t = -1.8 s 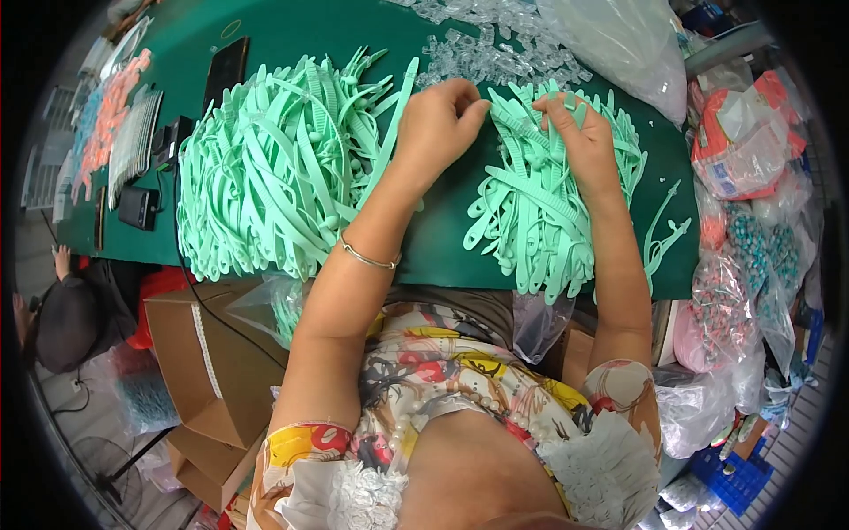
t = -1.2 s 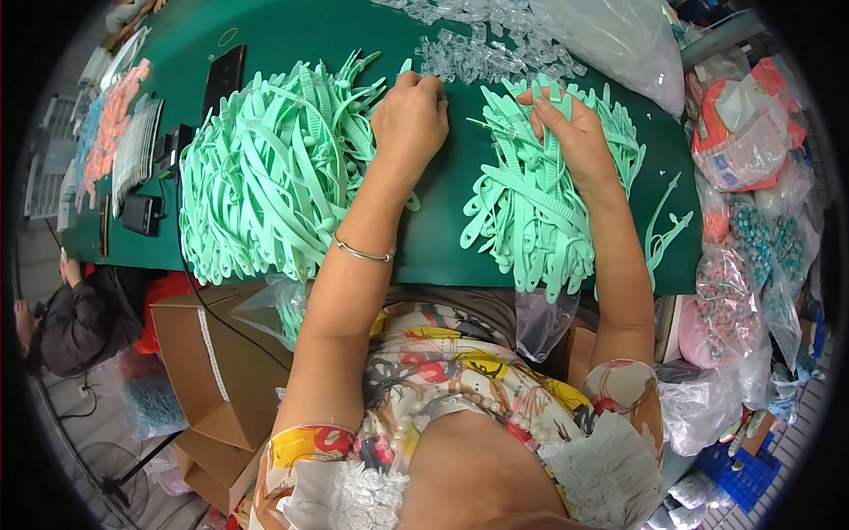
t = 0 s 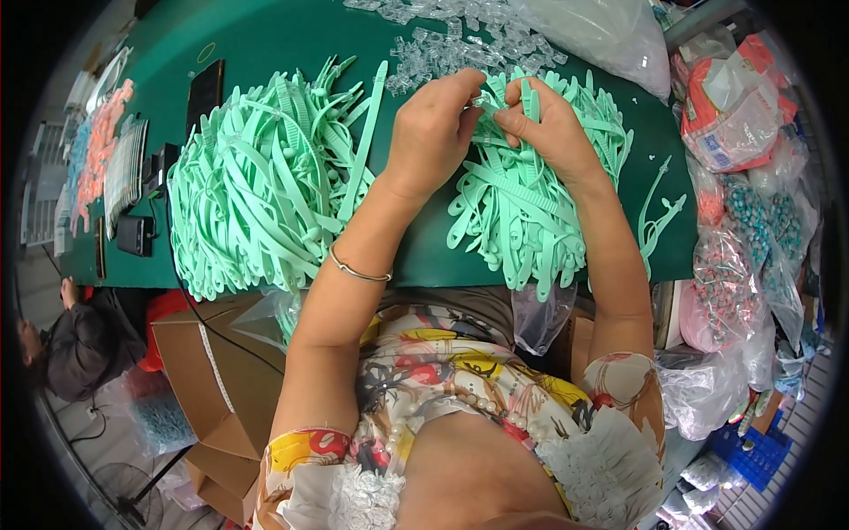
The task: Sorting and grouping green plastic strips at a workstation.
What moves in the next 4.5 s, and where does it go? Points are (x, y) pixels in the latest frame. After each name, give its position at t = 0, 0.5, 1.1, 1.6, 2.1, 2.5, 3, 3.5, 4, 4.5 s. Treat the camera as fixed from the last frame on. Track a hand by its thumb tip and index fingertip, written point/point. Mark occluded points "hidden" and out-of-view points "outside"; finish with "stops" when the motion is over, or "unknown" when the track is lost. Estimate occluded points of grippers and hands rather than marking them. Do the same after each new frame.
green plastic strip: (527, 101) (526, 101) (520, 110) (502, 112) hidden hidden hidden hidden hidden hidden
green plastic strip: hidden hidden hidden hidden hidden (515, 96) (495, 110) stops
left hand: (472, 108)/(477, 81) (485, 115)/(498, 88) (485, 104)/(486, 121) (467, 99)/(457, 105) (406, 101)/(400, 90) (421, 99)/(417, 88) (473, 104)/(473, 103) (471, 104)/(472, 104) (484, 112)/(482, 112) (476, 97)/(474, 110)
right hand: (497, 114)/(508, 105) (501, 109)/(505, 101) (492, 126)/(502, 118) (511, 97)/(498, 100) (522, 86)/(507, 90) (509, 100)/(488, 92) (491, 119)/(493, 118) (488, 123)/(495, 125) (485, 129)/(492, 124) (486, 124)/(496, 112)

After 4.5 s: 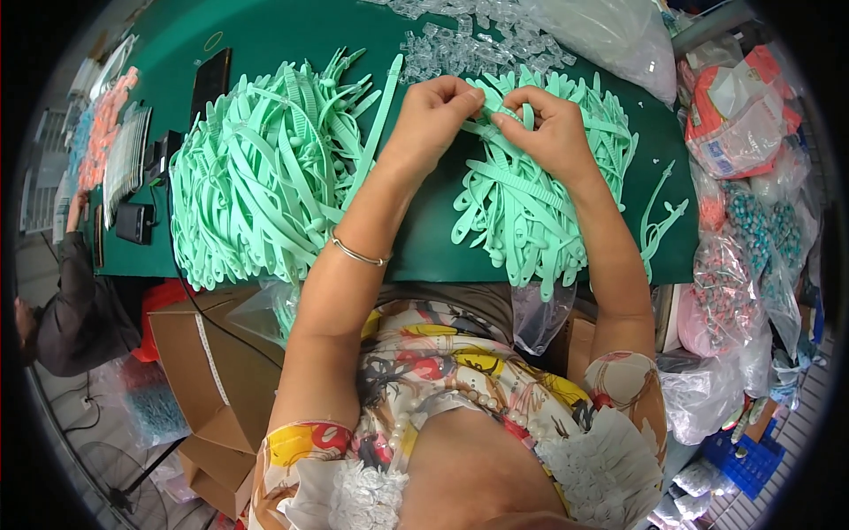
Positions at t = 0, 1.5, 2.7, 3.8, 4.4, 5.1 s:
small pile of green plastic strips: (539, 191) (539, 191) (539, 191) (539, 191) (539, 191) (627, 187)
green plastic strip: hidden (516, 117) (501, 107) (485, 118) hidden hidden
left hand: (485, 93)/(482, 106) (435, 82)/(424, 78) (490, 108)/(486, 99) (472, 89)/(465, 101) (498, 162)/(458, 113) (627, 174)/(593, 119)
right hand: (494, 121)/(504, 109) (516, 117)/(508, 102) (498, 127)/(516, 104) (501, 128)/(511, 118) (630, 105)/(630, 119) (641, 160)/(646, 149)

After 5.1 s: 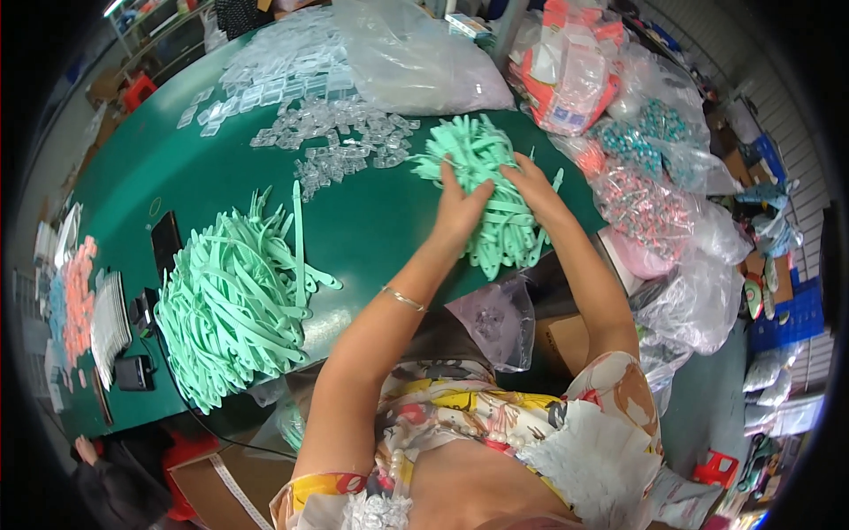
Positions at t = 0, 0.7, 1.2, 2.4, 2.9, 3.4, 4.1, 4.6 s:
small pile of green plastic strips: (486, 191) (510, 171) (517, 171) (388, 304) stops
left hand: (488, 182)/(449, 159) (526, 165)/(490, 142) (533, 159)/(507, 148) (215, 452)/(215, 443) (299, 435)/(302, 433) (275, 412)/(272, 408) (274, 396)/(272, 398) (278, 455)/(280, 449)
right hand: (499, 164)/(505, 154) (546, 162)/(548, 153) (556, 149)/(559, 140) (324, 171)/(315, 165) (212, 285)/(200, 294) (172, 307)/(164, 316) (166, 269)/(159, 269) (239, 244)/(232, 241)

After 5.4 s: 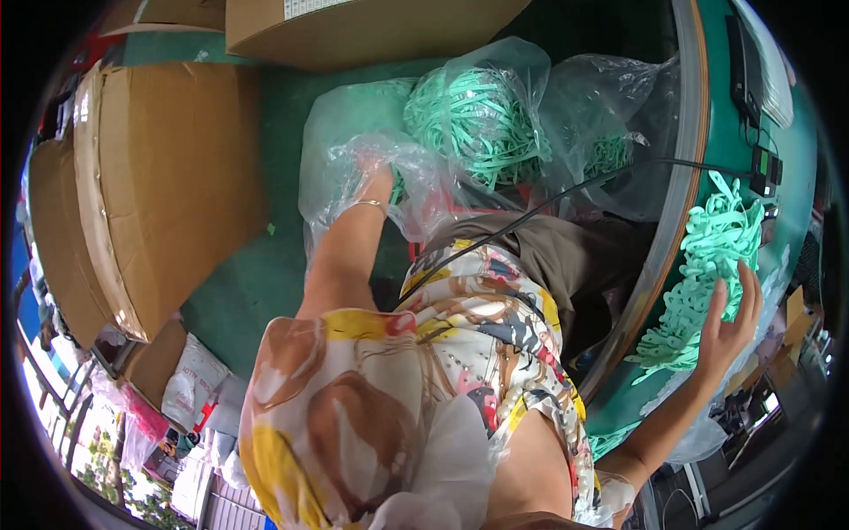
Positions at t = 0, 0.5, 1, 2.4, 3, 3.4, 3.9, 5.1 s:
left hand: (377, 150)/(371, 143) (351, 154)/(348, 149) unknown
right hand: (726, 281)/(743, 263) (689, 222)/(730, 180) (699, 229)/(732, 190) (697, 240)/(741, 211) (698, 238)/(740, 207) (699, 238)/(740, 205) (695, 234)/(740, 204) (697, 241)/(744, 211)

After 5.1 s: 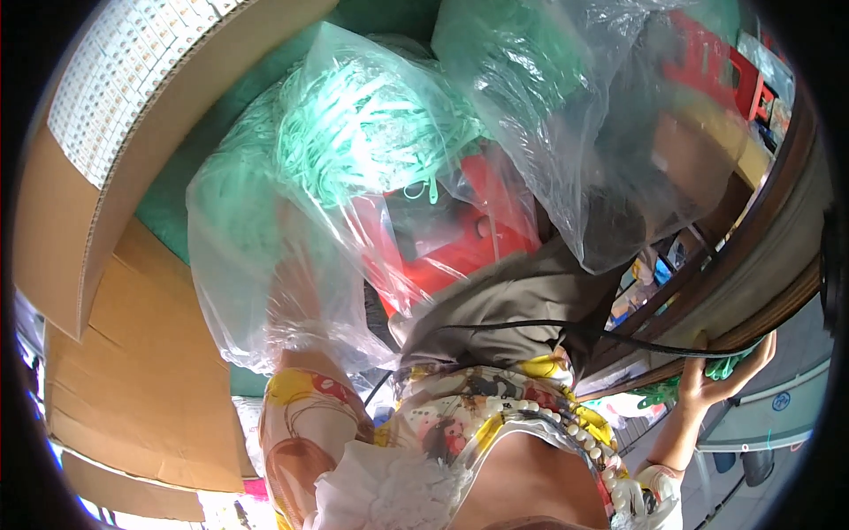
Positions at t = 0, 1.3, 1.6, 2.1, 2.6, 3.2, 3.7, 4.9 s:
bundle of green plastic strips: hidden hidden (312, 218) (306, 241) (306, 265) (305, 317) (295, 357) (389, 438)
clear plastic bag of green strips: hidden hidden (272, 265) (277, 310) (274, 319) (284, 469) (284, 469) hidden
right hand: (707, 335)/(770, 321) (721, 269)/(767, 252) (719, 229)/(762, 210) (485, 442)/(456, 445) (361, 314)/(327, 243) (343, 353)/(307, 287) (321, 388)/(274, 337) (388, 440)/(376, 426)

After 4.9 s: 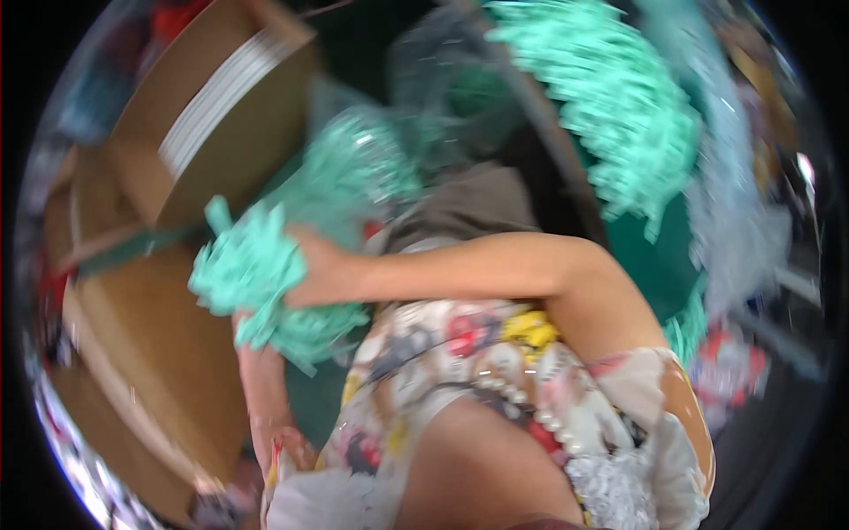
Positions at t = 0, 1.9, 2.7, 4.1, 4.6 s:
bundle of green plastic strips: (265, 278) (716, 266) (682, 256) (708, 249) (708, 249)
few loose green plastic strips: hidden (646, 234) (646, 234) (629, 256) (643, 304)
left hand: (275, 301)/(292, 266) (758, 237)/(746, 237) (732, 264)/(725, 250) (630, 161)/(638, 186) (702, 196)/(714, 189)
right hand: (275, 302)/(257, 260) (789, 258)/(782, 243) (718, 272)/(719, 269) (655, 268)/(656, 251) (660, 315)/(662, 282)

